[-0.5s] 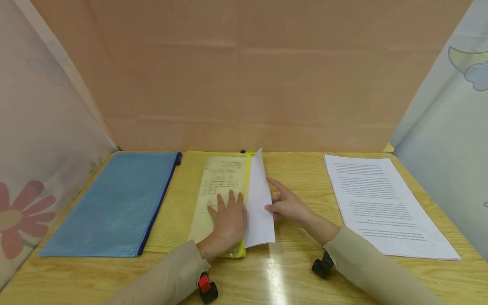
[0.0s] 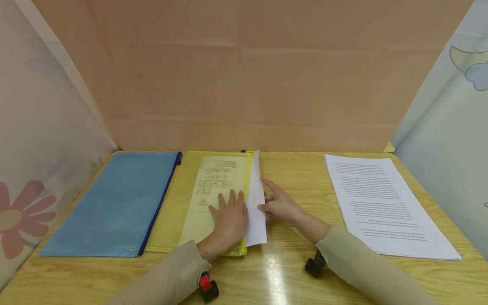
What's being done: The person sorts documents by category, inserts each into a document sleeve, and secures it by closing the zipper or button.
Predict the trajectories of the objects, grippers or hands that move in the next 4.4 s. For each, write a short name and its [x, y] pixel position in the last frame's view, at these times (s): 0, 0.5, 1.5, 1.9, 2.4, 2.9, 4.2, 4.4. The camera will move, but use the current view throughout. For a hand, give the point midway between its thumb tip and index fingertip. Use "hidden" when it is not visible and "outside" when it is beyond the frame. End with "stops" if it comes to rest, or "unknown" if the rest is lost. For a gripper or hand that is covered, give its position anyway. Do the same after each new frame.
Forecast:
white papers with technical drawing: [228, 199] [223, 199] [215, 198] [210, 198] stops
right hand: [264, 194] [259, 193] [256, 193] [252, 192] [256, 192] [263, 181] [248, 157] [248, 158]

